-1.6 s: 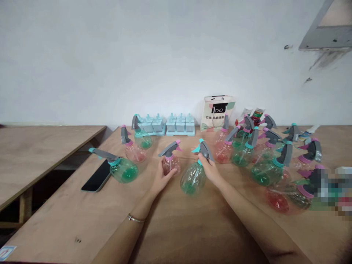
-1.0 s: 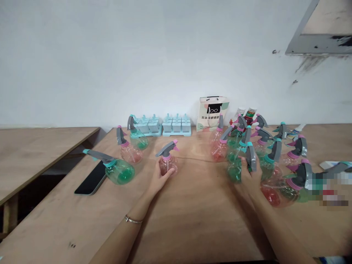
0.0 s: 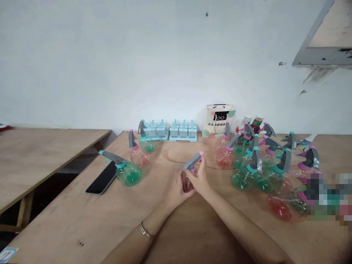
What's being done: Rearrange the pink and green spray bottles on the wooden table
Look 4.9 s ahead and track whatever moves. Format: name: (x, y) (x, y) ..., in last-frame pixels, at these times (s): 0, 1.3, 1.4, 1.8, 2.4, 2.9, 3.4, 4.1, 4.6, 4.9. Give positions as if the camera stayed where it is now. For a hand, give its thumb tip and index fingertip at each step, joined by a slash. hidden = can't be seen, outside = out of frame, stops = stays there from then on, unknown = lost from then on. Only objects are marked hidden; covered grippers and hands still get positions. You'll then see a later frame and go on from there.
pink spray bottle with pink and grey trigger: (190, 176) (210, 182) (209, 182) (208, 185) (203, 182) (202, 180) (204, 189) (261, 195) stops
green spray bottle with teal and grey trigger: (127, 172) (182, 172) (182, 173) (181, 173) (180, 172) (180, 172) (181, 173) (181, 174) (183, 173) (189, 182)
left hand: (195, 188)/(188, 169) (186, 178)/(179, 166) (186, 179)/(180, 166) (184, 179)/(179, 167) (183, 179)/(178, 166) (183, 179)/(178, 166) (182, 179)/(177, 166) (182, 179)/(177, 167) (184, 181)/(180, 167) (190, 191)/(187, 172)
right hand: (185, 169)/(198, 152) (213, 146)/(204, 148) (213, 147)/(204, 148) (209, 152)/(204, 153) (206, 152)/(206, 155) (204, 152)/(201, 155) (207, 159)/(203, 161) (271, 183)/(280, 181) (227, 198)/(233, 188) (181, 174)/(186, 153)

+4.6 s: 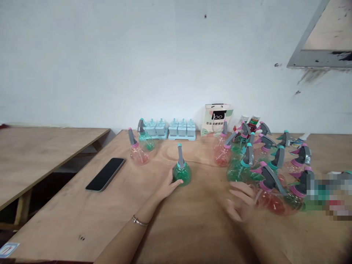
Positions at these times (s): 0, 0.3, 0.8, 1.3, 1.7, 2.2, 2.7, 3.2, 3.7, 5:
green spray bottle with teal and grey trigger: (181, 171) (188, 178) (195, 180) (207, 179) (208, 181) (203, 180) (201, 181) (198, 176) (201, 161) (199, 133)
pink spray bottle with pink and grey trigger: (138, 152) (138, 152) (138, 152) (174, 168) (173, 169) (175, 169) (174, 169) (175, 169) (175, 169) (189, 169)
left hand: (183, 178)/(179, 165) (188, 188)/(186, 169) (142, 149)/(121, 147) (180, 172)/(171, 160) (180, 173)/(172, 162) (180, 175)/(173, 162) (180, 174)/(173, 162) (180, 175)/(173, 162) (179, 175)/(173, 163) (178, 175)/(176, 165)
right hand: (224, 194)/(230, 184) (180, 171)/(185, 151) (197, 150)/(188, 150) (206, 148)/(193, 152) (207, 151)/(195, 154) (206, 150)/(197, 155) (203, 151)/(196, 157) (203, 148)/(197, 153) (197, 151)/(202, 143) (181, 154)/(179, 152)

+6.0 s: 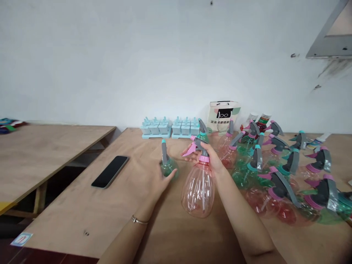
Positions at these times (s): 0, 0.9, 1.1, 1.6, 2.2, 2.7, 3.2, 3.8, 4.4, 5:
pink spray bottle with pink and grey trigger: (199, 186) (199, 184) (197, 186) (195, 188) (212, 159) (207, 156) stops
pale green spray bottle with teal and grey trigger: (154, 147) (171, 170) (172, 170) (172, 170) (173, 170) (174, 170) (187, 179) (217, 185) (207, 188) (204, 189)
right hand: (198, 143)/(189, 147) (204, 143)/(199, 145) (202, 144)/(198, 148) (199, 144)/(197, 150) (204, 140)/(203, 142) (213, 153)/(225, 142) (175, 160)/(179, 149) (216, 141)/(205, 140) (210, 144)/(201, 146) (202, 146)/(195, 147)

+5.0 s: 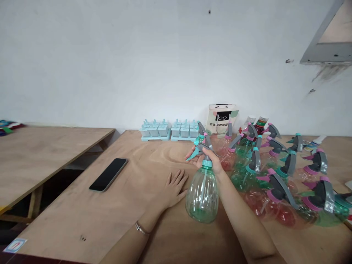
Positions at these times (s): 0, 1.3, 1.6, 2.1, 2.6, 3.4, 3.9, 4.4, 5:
pink spray bottle with pink and grey trigger: (207, 149) (207, 149) (207, 149) (208, 158) (208, 172) stops
pale green spray bottle with teal and grey trigger: (203, 191) (186, 174) (184, 175) (183, 175) (179, 182) (181, 189) (184, 186) (185, 188) (164, 171)
left hand: (187, 191)/(188, 175) (178, 179)/(179, 166) (180, 176)/(176, 158) (192, 174)/(197, 156) (184, 162)/(190, 157) (190, 166)/(193, 162) (190, 165)/(193, 162) (190, 166)/(192, 164) (170, 163)/(164, 154)
right hand: (201, 148)/(194, 150) (179, 169)/(194, 154) (189, 184)/(199, 167) (199, 163)/(213, 151) (201, 180)/(209, 166) stops

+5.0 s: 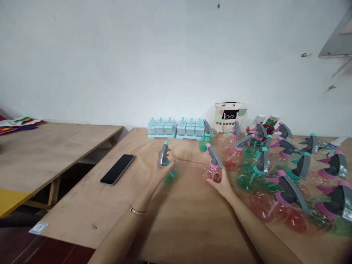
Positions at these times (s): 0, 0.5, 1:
pale green spray bottle with teal and grey trigger: (169, 169) (159, 150) (151, 136)

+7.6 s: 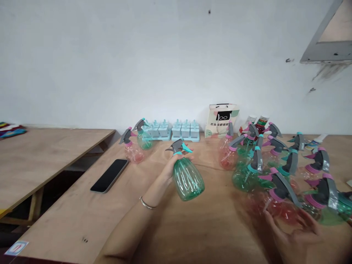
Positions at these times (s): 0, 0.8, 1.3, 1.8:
pink spray bottle with pink and grey trigger: (266, 199) (217, 170) stops
green spray bottle with teal and grey trigger: (187, 175) (189, 182) (191, 187) (194, 190)

